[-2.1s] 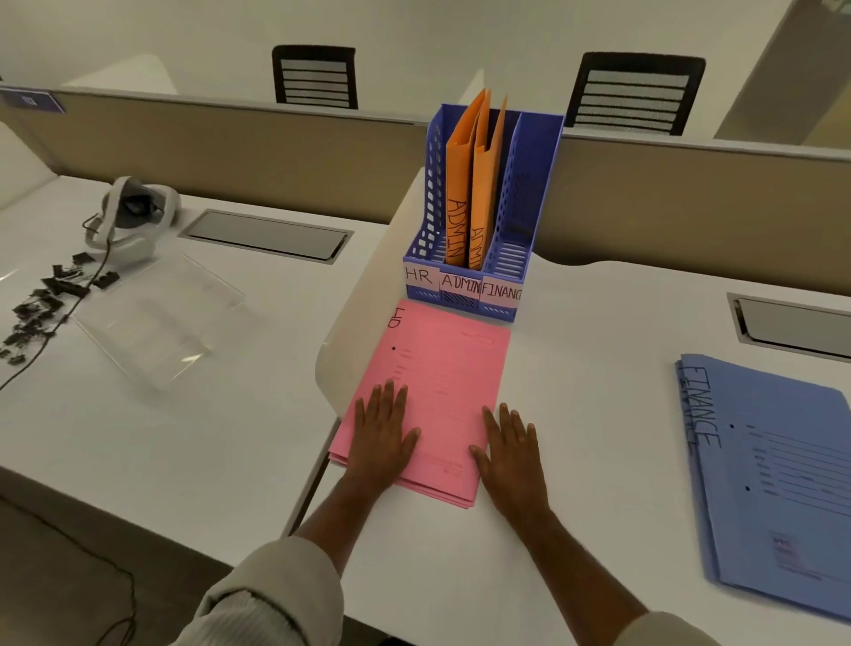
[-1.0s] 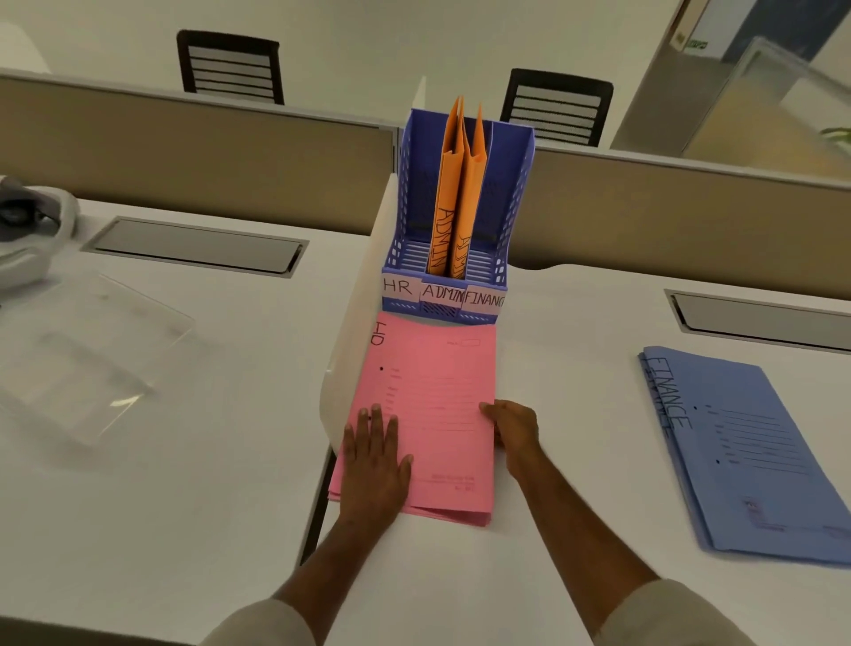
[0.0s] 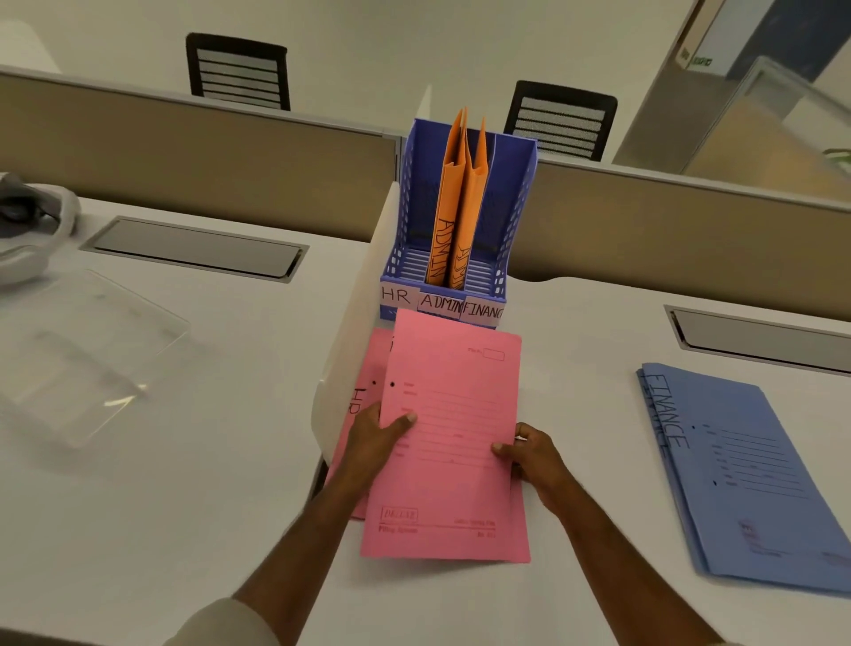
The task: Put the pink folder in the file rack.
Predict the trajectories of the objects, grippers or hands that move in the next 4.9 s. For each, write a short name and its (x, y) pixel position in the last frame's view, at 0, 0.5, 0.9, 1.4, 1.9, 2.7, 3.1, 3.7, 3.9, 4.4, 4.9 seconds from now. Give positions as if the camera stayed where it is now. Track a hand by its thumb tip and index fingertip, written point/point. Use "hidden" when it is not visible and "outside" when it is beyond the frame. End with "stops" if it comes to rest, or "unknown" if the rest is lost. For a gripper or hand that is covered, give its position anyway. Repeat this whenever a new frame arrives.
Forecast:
pink HR folder: (449, 433) (450, 388) (443, 360) (414, 302) (399, 217) (402, 136) (409, 157) (426, 205) (427, 201) (424, 209) (423, 189)
left hand: (416, 413)/(410, 407) (420, 385)/(413, 373) (409, 382)/(398, 374) (402, 414)/(373, 369) (400, 342)/(376, 309) (410, 234)/(386, 218) (420, 241)/(397, 225) (425, 265)/(411, 256) (428, 268)/(410, 249) (425, 270)/(410, 253) (424, 275)/(405, 247)
right hand: (492, 448)/(494, 436) (471, 301)/(467, 253) (450, 260)/(429, 248) (438, 198)/(422, 192) (384, 107)/(373, 102) (411, 39)/(402, 26) (418, 76)/(412, 67) (443, 135)/(426, 136) (440, 133)/(422, 130) (440, 153)/(424, 152) (443, 130)/(435, 124)

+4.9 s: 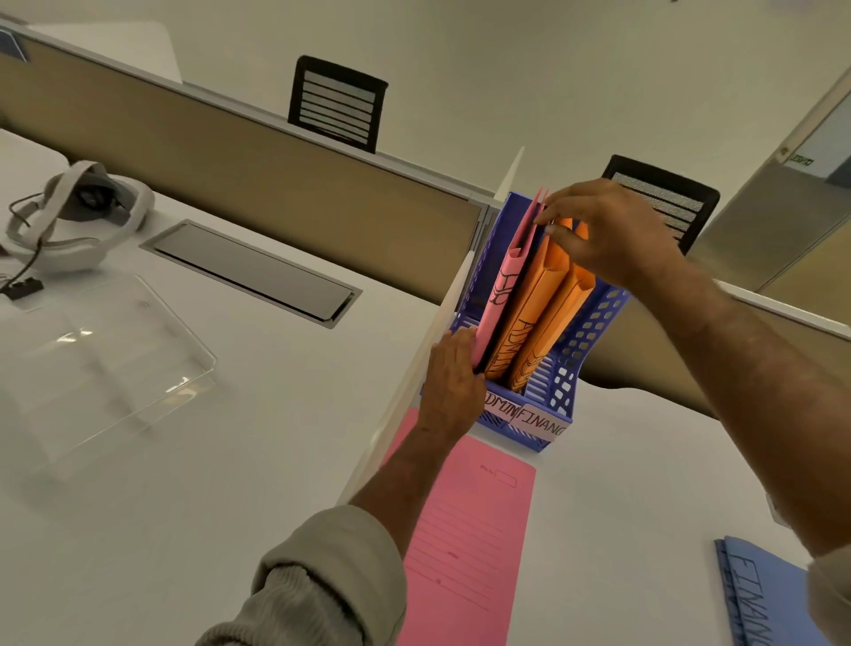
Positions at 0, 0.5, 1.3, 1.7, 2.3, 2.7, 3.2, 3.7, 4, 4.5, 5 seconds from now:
pink HR folder: (507, 280) (478, 267) stops
pink HR folder: (460, 533) (460, 533) (460, 533) (460, 533) (448, 559) (496, 583) (507, 598) (508, 593) (508, 579) (511, 546) (533, 542)
left hand: (483, 373)/(468, 335) (476, 400)/(466, 351) (440, 505)/(439, 451) (422, 548)/(403, 490) (454, 586)/(424, 519) (495, 629)/(473, 553) (472, 579)/(474, 543) (455, 548)/(464, 566) (450, 535)/(462, 559) (442, 517)/(449, 532) (487, 542)/(491, 525)
right hand: (551, 228)/(542, 217) (576, 312)/(593, 255) (514, 501)/(534, 454) (481, 599)/(498, 541) (503, 624)/(522, 572) (563, 640)/(576, 591) outside/(589, 605) outside/(592, 605) (598, 634)/(615, 600) (599, 606)/(589, 589) (610, 602)/(621, 583)

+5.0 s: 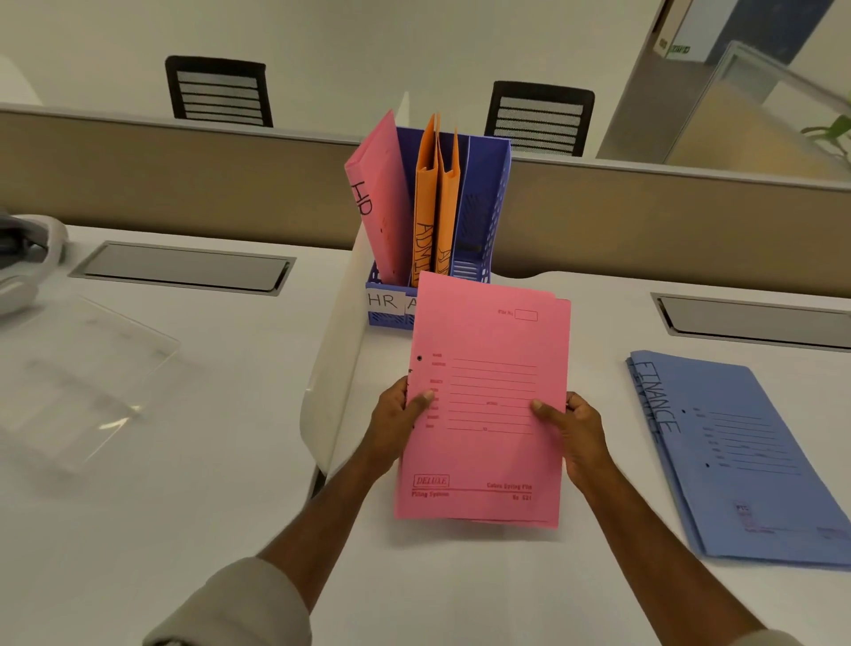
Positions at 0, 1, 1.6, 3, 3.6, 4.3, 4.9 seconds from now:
pink HR folder: (485, 400) (455, 354) (404, 297) (387, 151) (390, 173) (397, 218) (390, 193)
left hand: (432, 388)/(435, 379) (407, 390)/(405, 375) (394, 404)/(369, 364) (401, 228)/(375, 203) (405, 239)/(386, 221) (407, 261)/(388, 244) (404, 259)/(378, 229)
right hand: (533, 402)/(543, 392) (470, 272)/(459, 265) (418, 219)/(408, 210) (386, 65)/(374, 57) (385, 88)/(376, 81) (403, 161)/(393, 160) (401, 164)/(373, 123)

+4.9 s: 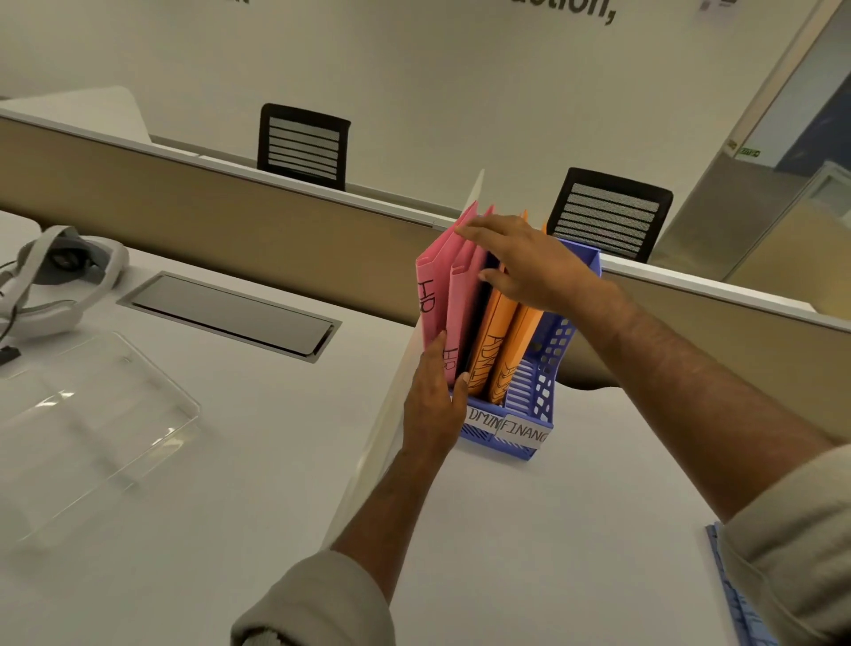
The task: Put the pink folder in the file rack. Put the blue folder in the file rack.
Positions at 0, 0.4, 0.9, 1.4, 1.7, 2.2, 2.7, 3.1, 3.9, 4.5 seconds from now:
blue FINANCE folder: (738, 606) (738, 606) (738, 606) (738, 606) (738, 606) (738, 606) (738, 606) (738, 606) (738, 606) (747, 644)
left hand: (464, 371)/(442, 332) (472, 378)/(444, 332) (474, 438)/(452, 382) (517, 498)/(499, 438) (557, 523)/(539, 460) (662, 566)/(639, 500) (754, 624)/(727, 556) outside/(735, 593) outside/(749, 616) outside/(772, 617)
right hand: (483, 271)/(461, 225) (494, 311)/(499, 256) (511, 421)/(528, 366) (541, 497)/(566, 439) (582, 536)/(604, 475) (702, 602)/(702, 530) outside/(817, 587) outside outside outside

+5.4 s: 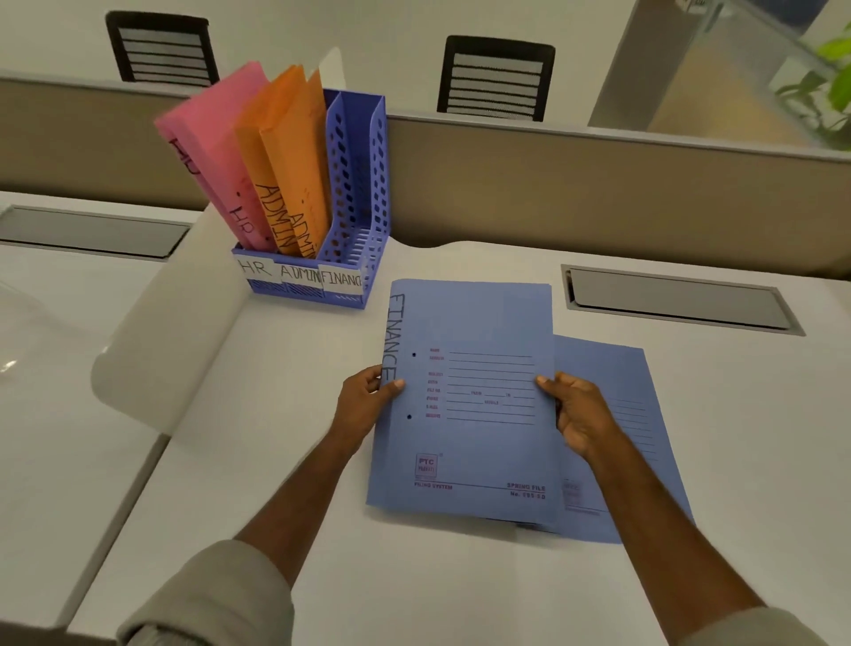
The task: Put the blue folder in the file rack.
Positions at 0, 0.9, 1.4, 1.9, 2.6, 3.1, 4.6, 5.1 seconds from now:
blue FINANCE folder: (468, 400) (380, 373) (322, 338) (269, 312) (276, 184) (285, 83) (346, 179) (337, 171)
left hand: (402, 380)/(399, 371) (301, 364)/(310, 354) (250, 354)/(260, 336) (227, 367)/(223, 330) (311, 317)/(251, 251) (321, 232)/(277, 170) (348, 244)/(326, 216) (345, 247)/(315, 213)
right hand: (534, 380)/(528, 378) (438, 352)/(448, 350) (356, 212)/(337, 162) (249, 225)/(232, 216) (202, 68)/(196, 74) outside (336, 118)/(316, 114) (346, 148)/(321, 106)

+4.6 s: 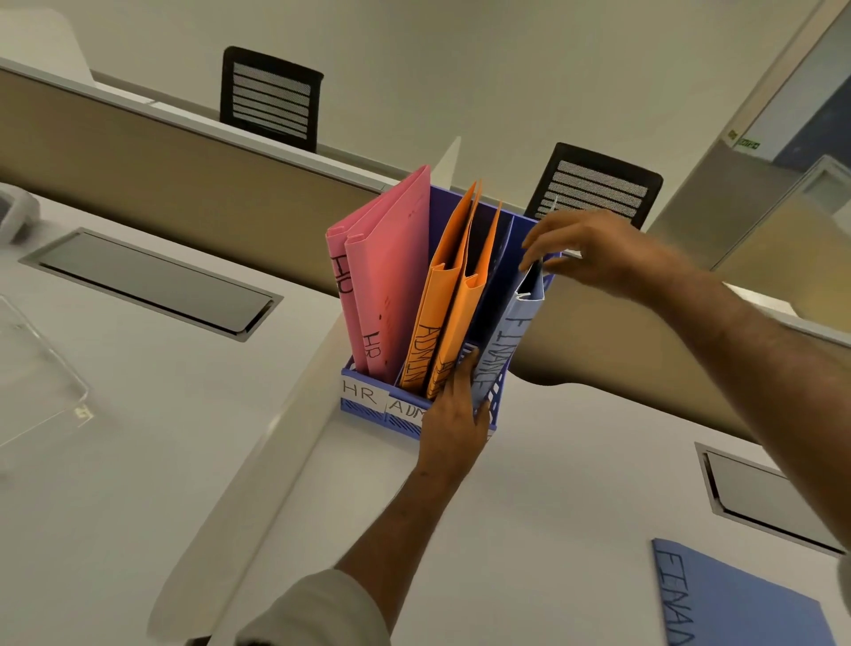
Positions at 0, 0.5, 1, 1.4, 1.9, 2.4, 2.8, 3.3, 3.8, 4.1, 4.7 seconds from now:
blue FINANCE folder: (734, 606) (734, 606) (734, 606) (734, 606) (734, 606) (734, 606) (734, 606) (734, 606) outside outside outside
left hand: (490, 399)/(470, 358) (494, 412)/(467, 361) (538, 464)/(507, 396) (635, 534)/(603, 451) outside/(695, 548) outside/(699, 616) outside/(682, 637) outside/(685, 634) outside/(708, 644) outside/(724, 642) (716, 634)/(718, 627)
right hand: (546, 274)/(522, 263) (553, 314)/(537, 260) (631, 407)/(663, 339) (709, 512)/(741, 440) outside/(849, 601) outside outside outside outside outside outside

